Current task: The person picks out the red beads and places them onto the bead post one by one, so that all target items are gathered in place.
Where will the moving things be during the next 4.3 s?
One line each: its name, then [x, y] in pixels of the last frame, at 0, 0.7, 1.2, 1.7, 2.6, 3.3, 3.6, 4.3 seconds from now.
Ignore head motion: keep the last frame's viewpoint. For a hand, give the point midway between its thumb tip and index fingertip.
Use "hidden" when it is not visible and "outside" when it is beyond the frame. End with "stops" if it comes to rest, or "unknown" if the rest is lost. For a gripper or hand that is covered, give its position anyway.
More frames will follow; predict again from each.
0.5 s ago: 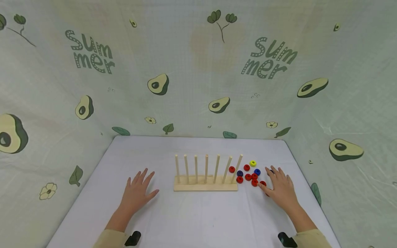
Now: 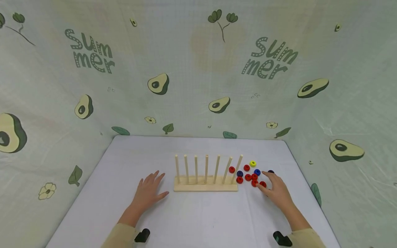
red bead: [254, 183] [254, 183] [255, 183] [255, 182] [256, 181] [254, 178] [249, 178] [237, 172]
left hand: [165, 186] [173, 184] [176, 184] stops
right hand: [263, 181] [258, 184] [257, 185] [257, 186] [258, 183] [254, 180] [249, 180] [237, 176]

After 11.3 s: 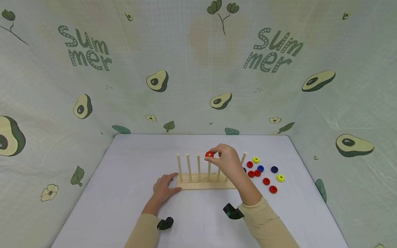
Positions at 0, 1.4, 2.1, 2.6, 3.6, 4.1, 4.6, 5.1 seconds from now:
red bead: [210, 155] [209, 156] [209, 157] [209, 180] stops
right hand: [208, 158] [209, 158] [211, 158] [212, 158] [243, 162] [250, 169] [252, 174] [251, 177]

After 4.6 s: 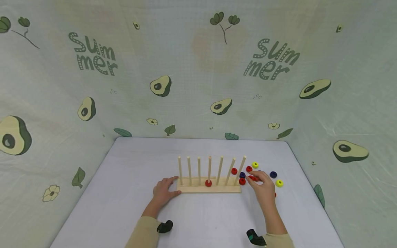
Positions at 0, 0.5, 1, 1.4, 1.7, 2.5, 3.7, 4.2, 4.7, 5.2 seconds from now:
red bead: [242, 182] [242, 182] [242, 182] [242, 181] [242, 181] [243, 181] [246, 179] [244, 178] [236, 178] [231, 176]
right hand: [251, 177] [251, 181] [248, 183] [247, 183] [246, 183] [246, 183] [247, 181] [244, 180] [236, 179] [230, 178]

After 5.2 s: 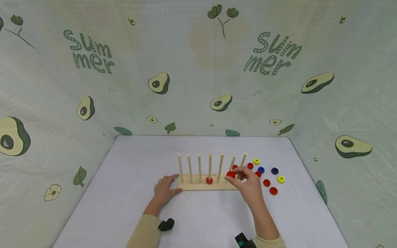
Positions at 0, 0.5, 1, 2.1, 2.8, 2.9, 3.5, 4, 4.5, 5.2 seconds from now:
red bead: [231, 175] [226, 171] [220, 165] [215, 156] [211, 155] stops
right hand: [230, 176] [225, 173] [219, 167] [213, 157] [210, 157] stops

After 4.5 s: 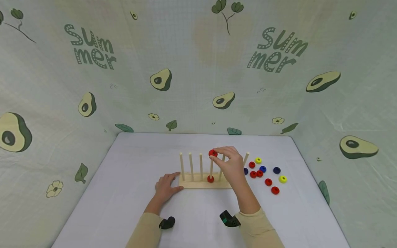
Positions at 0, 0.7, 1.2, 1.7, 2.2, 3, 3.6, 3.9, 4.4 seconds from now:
red bead: [213, 153] [213, 153] [213, 153] [213, 155] [213, 154] [212, 176] stops
right hand: [212, 155] [212, 154] [211, 154] [211, 156] [211, 156] [211, 156] [219, 157] [227, 156] [247, 153]

